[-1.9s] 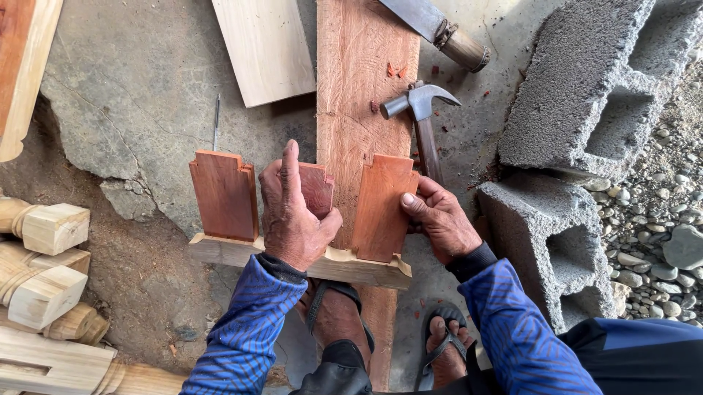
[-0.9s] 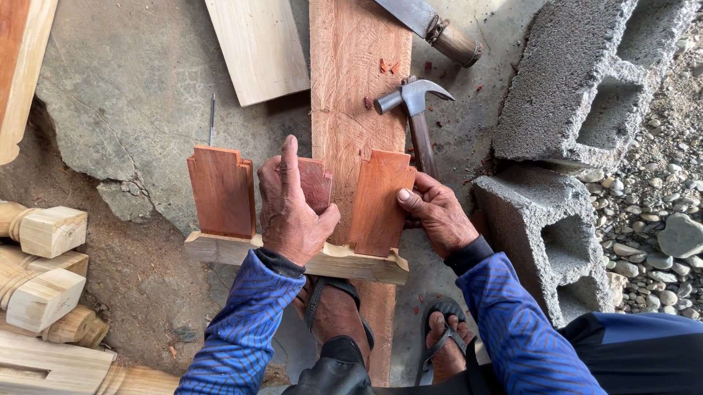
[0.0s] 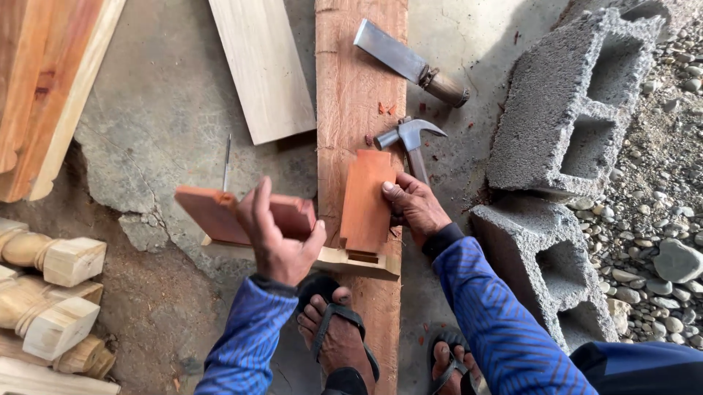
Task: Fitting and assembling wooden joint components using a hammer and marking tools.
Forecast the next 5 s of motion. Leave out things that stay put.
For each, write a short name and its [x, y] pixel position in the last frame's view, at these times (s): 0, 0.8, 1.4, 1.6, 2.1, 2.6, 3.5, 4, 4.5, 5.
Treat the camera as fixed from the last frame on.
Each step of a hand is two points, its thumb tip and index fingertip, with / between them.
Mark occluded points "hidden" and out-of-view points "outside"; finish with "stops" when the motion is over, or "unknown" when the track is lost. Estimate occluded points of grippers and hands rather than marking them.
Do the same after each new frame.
notched orange wooden slat: [368, 203] [376, 203] [390, 202] [371, 195] [237, 189] [196, 229] [210, 233] [210, 238] [326, 197] [331, 202]
pale wooden rail with two reddish slats: [319, 259] [259, 235] [288, 257] [297, 256] [263, 259] stops
thin marking pen refill: [227, 162] [227, 162] [227, 162] [227, 162] [227, 162] [227, 162] hidden hidden [367, 168] [364, 197]
left hand: [318, 221]/[268, 177] [278, 236]/[204, 220] [298, 205]/[234, 167] [306, 208]/[253, 175] [239, 208]/[238, 189] [187, 240]/[194, 226] [206, 243]/[207, 231] [209, 250]/[208, 237] [317, 209]/[324, 193] [322, 211]/[294, 169]
right hand: [386, 187]/[377, 180] [394, 183]/[385, 177] [410, 184]/[400, 178] [391, 178]/[384, 171] [337, 200]/[339, 192] [250, 175]/[244, 170] [232, 175]/[237, 171] [234, 147]/[241, 146] [357, 186]/[357, 182] [358, 213]/[360, 213]

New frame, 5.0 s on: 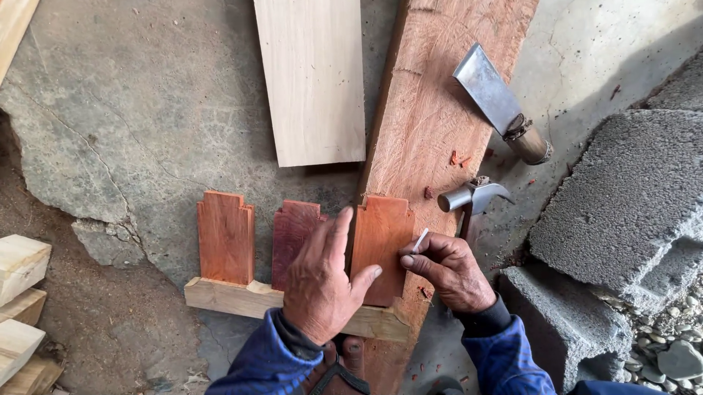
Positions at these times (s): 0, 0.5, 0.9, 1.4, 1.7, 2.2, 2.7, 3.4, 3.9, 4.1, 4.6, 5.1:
notched orange wooden slat: [382, 248] [386, 245] [383, 246] [381, 245] [383, 247] [417, 231] [446, 244] [420, 258] [385, 240] [381, 248] [375, 242] [371, 242]
pale wooden rail with two reddish slats: [269, 303] [269, 303] [269, 303] [269, 303] [269, 303] [295, 303] [291, 288] [285, 285] [303, 314] stops
thin marking pen refill: [418, 242] [423, 248] [428, 248] [425, 247] [426, 257] [475, 238] [514, 251] [489, 259] [439, 239] [423, 233] [410, 245] [408, 235]
left hand: [376, 267]/[347, 207] [380, 253]/[382, 193] [378, 247]/[382, 191] [376, 246]/[380, 191] [375, 245]/[368, 183] [324, 225]/[298, 171] [326, 211]/[307, 171] [313, 216]/[292, 173] [362, 255]/[330, 196] [394, 246]/[381, 179] [375, 226]/[381, 189] [369, 224]/[375, 187]
right hand: [407, 260]/[408, 259] [407, 265]/[406, 261] [411, 262]/[407, 256] [409, 263]/[406, 256] [407, 265]/[406, 253] [444, 248]/[446, 237] [476, 262]/[480, 255] [450, 274]/[453, 265] [415, 250]/[417, 245] [403, 246]/[404, 241] [394, 250]/[395, 241] [405, 260]/[403, 254]

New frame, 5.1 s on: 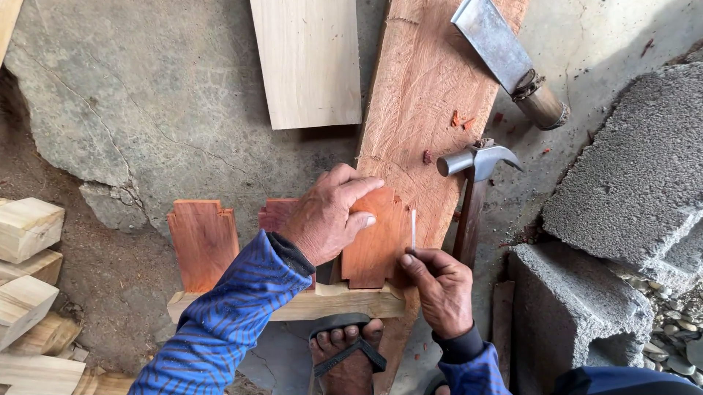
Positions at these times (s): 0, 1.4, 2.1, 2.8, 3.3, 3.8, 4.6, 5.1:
thin marking pen refill: [413, 233] [408, 232] [409, 231] [466, 244] [443, 310] [438, 300] [432, 299] [430, 328]
left hand: [370, 220]/[378, 182] [369, 222]/[374, 186] [369, 222]/[372, 186] stops
right hand: [410, 258]/[408, 251] [396, 262]/[397, 257] [396, 261]/[397, 255] [434, 264]/[424, 261] [414, 288]/[412, 285] [410, 280]/[409, 278] [407, 282]/[406, 279] [395, 301]/[398, 299]

